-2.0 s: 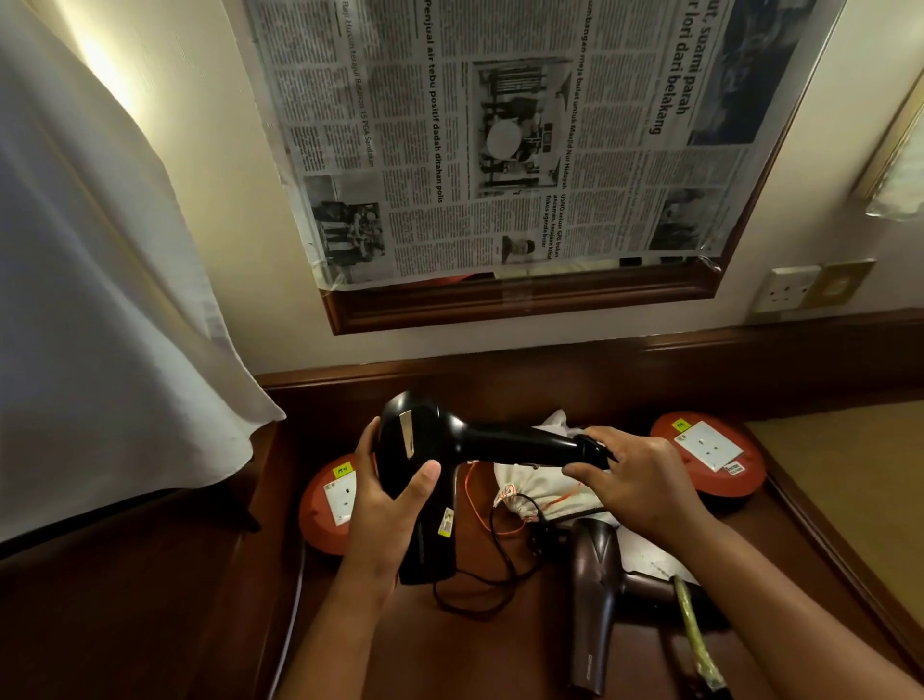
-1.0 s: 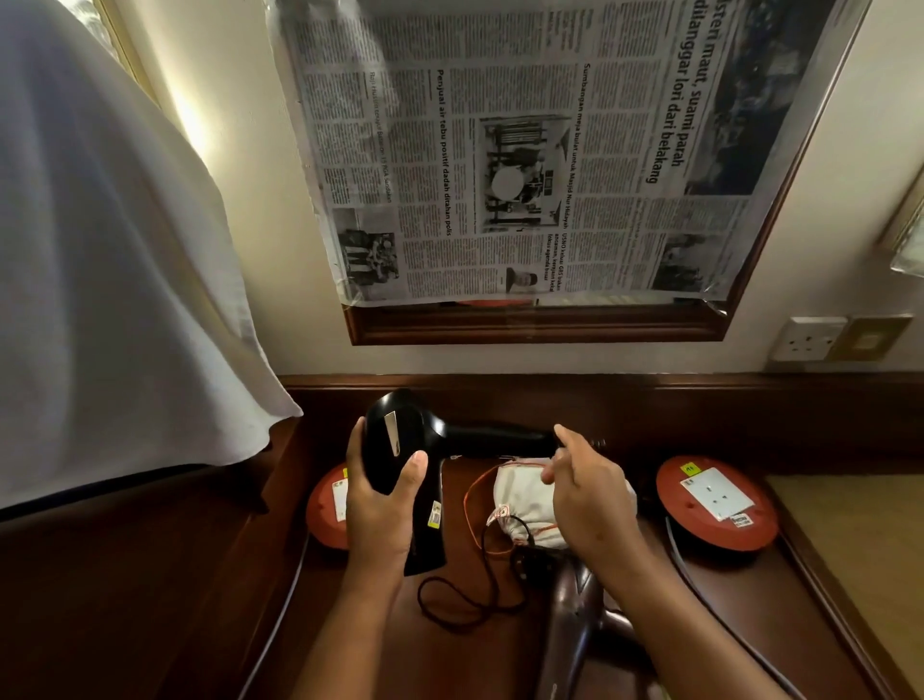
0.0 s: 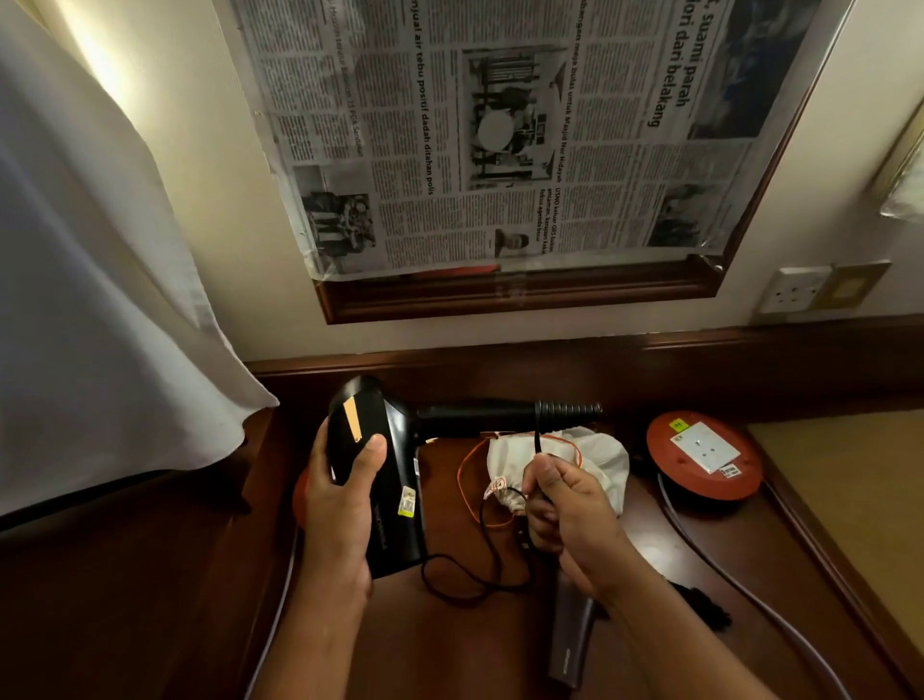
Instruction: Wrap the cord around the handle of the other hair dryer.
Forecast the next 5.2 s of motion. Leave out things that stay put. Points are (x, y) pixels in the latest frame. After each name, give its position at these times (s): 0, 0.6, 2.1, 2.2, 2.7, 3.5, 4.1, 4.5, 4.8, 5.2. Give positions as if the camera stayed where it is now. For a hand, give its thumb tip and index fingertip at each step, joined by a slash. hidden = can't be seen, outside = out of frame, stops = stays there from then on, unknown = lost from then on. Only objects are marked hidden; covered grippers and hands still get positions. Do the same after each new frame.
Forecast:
black hair dryer with cord: (390, 437) (371, 433) (371, 445) (370, 444) (372, 452) (365, 449) (370, 453) (361, 456) stops
left hand: (384, 438)/(353, 409) (360, 435)/(347, 408) (375, 452)/(333, 402) (376, 449)/(328, 401) (371, 454)/(321, 414) (363, 450)/(324, 412) (369, 456)/(344, 416) (359, 465)/(338, 414) (361, 461)/(343, 417) (359, 461)/(328, 399)
right hand: (538, 457)/(522, 488) (528, 425)/(528, 462) (528, 394)/(521, 397) (525, 404)/(521, 408) (522, 471)/(517, 494) (517, 472)/(508, 495) (521, 475)/(515, 486) (529, 468)/(524, 468) (516, 429)/(526, 441) (522, 406)/(520, 406)

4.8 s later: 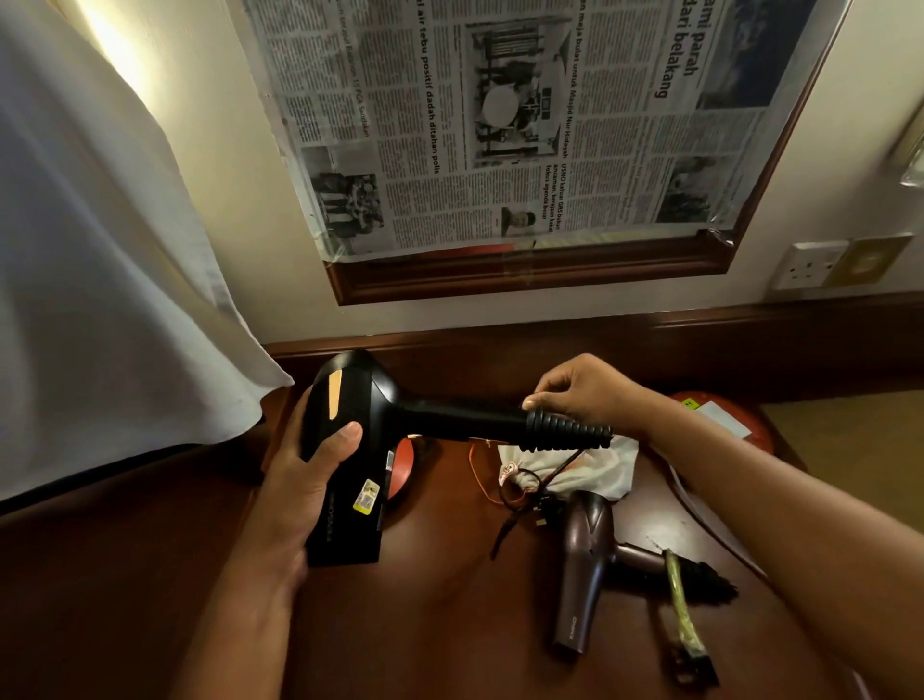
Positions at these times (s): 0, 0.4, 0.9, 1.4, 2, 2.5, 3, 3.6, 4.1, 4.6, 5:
black hair dryer with cord: (367, 424) (369, 422) (382, 429) (385, 434) (392, 433) (396, 435) (388, 425) (376, 422) stops
left hand: (371, 427)/(354, 387) (369, 427)/(339, 371) (391, 432)/(341, 383) (386, 436)/(335, 397) (391, 439)/(341, 403) (402, 435)/(347, 402) (388, 426)/(358, 392) (383, 426)/(356, 384) (380, 426)/(362, 381) (380, 432)/(354, 388) (378, 423)/(334, 384)
right hand: (521, 402)/(532, 414) (527, 380)/(525, 379) (522, 403)/(525, 411) (536, 449)/(517, 448) (521, 454)/(503, 481) (513, 473)/(504, 493) (527, 451)/(514, 473) (547, 417)/(547, 422) (529, 366)/(534, 370) (528, 373)/(524, 373) (521, 398)/(518, 417)

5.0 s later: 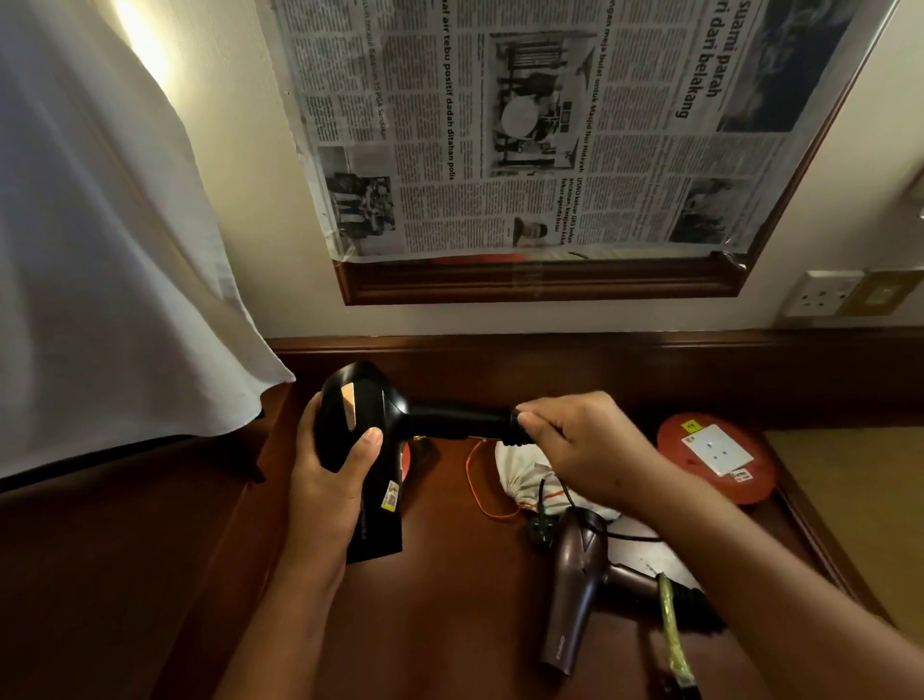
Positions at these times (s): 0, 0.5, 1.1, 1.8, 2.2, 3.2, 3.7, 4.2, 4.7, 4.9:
black hair dryer with cord: (375, 429) (399, 442) (388, 445) (373, 448) (371, 447) (380, 446) (386, 439) (386, 440) (377, 442) (376, 447)
left hand: (376, 428)/(335, 386) (403, 443)/(358, 401) (382, 445)/(345, 407) (369, 451)/(336, 416) (369, 447)/(337, 415) (382, 458)/(363, 407) (397, 447)/(355, 393) (395, 443)/(336, 399) (371, 445)/(321, 409) (370, 450)/(327, 413)
right hand: (522, 412)/(518, 431) (524, 475)/(529, 486) (511, 476)/(500, 510) (513, 466)/(507, 501) (508, 462)/(504, 501) (536, 408)/(535, 413) (516, 410)/(520, 418) (529, 449)/(525, 464) (496, 483)/(476, 495) (495, 479)/(487, 505)

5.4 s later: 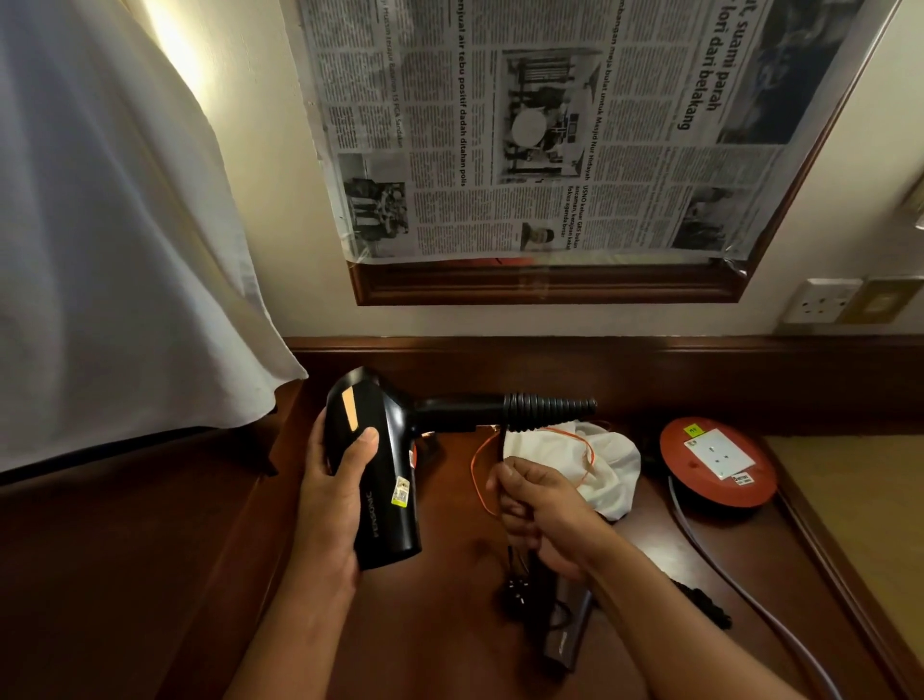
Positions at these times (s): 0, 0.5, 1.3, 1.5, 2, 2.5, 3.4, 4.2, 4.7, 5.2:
black hair dryer with cord: (384, 433) (386, 431) (395, 440) (395, 449) (392, 447) (388, 442) (385, 453) (380, 465) (383, 466) (391, 461)
left hand: (381, 431)/(344, 400) (390, 429)/(360, 391) (397, 447)/(380, 399) (399, 455)/(376, 407) (403, 447)/(355, 404) (394, 441)/(340, 405) (386, 453)/(356, 417) (384, 469)/(366, 424) (388, 477)/(365, 422) (401, 460)/(364, 412)
right hand: (498, 463)/(491, 487) (511, 449)/(513, 485) (524, 417)/(528, 426) (526, 410)/(543, 417) (515, 422)/(519, 432) (511, 475)/(495, 473) (497, 471)/(501, 511) (537, 465)/(538, 475) (521, 421)/(518, 433) (516, 412)/(514, 420)

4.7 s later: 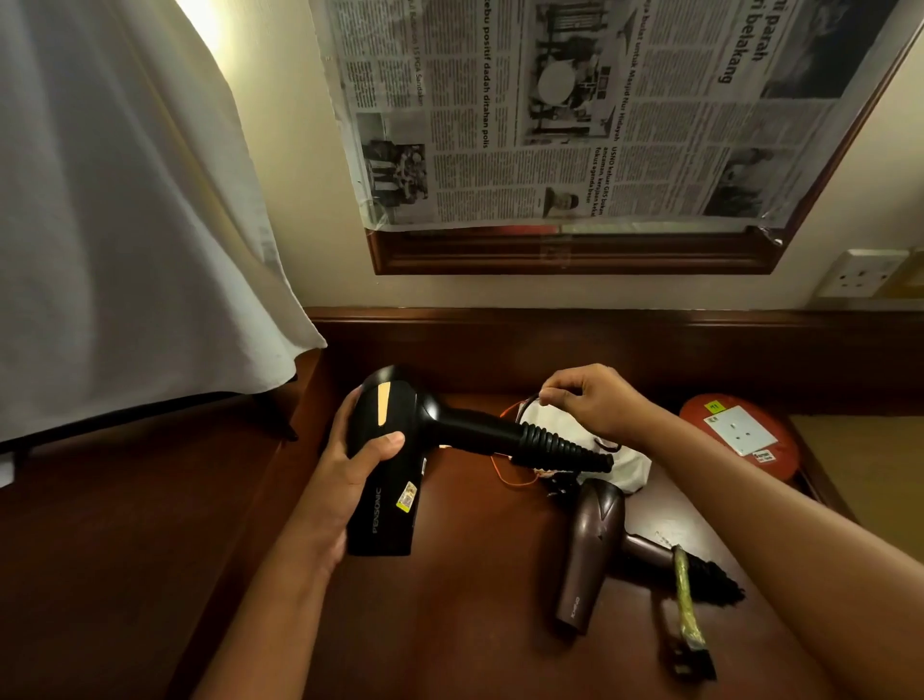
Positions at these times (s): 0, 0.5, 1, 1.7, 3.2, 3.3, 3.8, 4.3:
black hair dryer with cord: (403, 432) (411, 427) (404, 395) (408, 378) (381, 377) (385, 379) (409, 392) (428, 391)
left hand: (409, 442)/(385, 388) (422, 425)/(383, 378) (405, 392)/(363, 356) (401, 376)/(364, 345) (382, 371)/(369, 341) (380, 380)/(371, 344) (413, 395)/(403, 352) (439, 388)/(394, 341)
right hand: (540, 391)/(537, 402) (536, 381)/(533, 389) (527, 387)/(534, 404) (523, 409)/(512, 450) (522, 391)/(531, 411) (546, 402)/(541, 409) (537, 360)/(564, 347) (548, 364)/(563, 367)

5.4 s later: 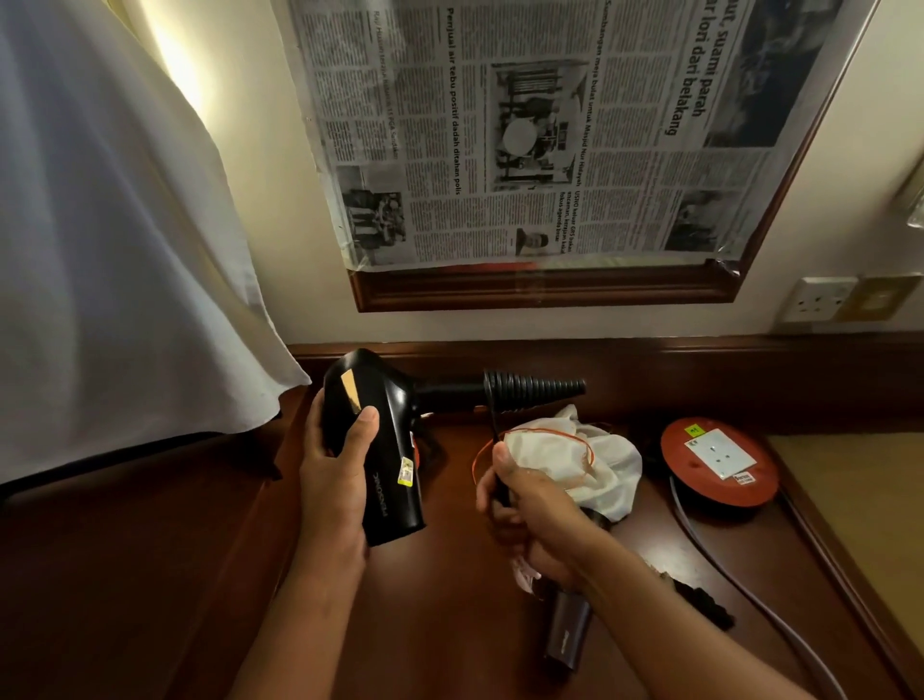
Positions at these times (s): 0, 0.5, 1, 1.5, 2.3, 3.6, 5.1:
black hair dryer with cord: (384, 414) (380, 417) (384, 431) (383, 432) (397, 441) (408, 425) (400, 430)
left hand: (374, 411)/(346, 380) (370, 413)/(351, 383) (377, 428)/(366, 392) (387, 426)/(372, 394) (402, 430)/(370, 390) (409, 420)/(363, 381) (400, 423)/(404, 407)
right hand: (494, 442)/(479, 504) (490, 475)/(479, 493) (497, 448)/(494, 471) (537, 443)/(527, 450) (521, 400)/(522, 398) (510, 443)/(498, 483) (532, 430)/(509, 424)

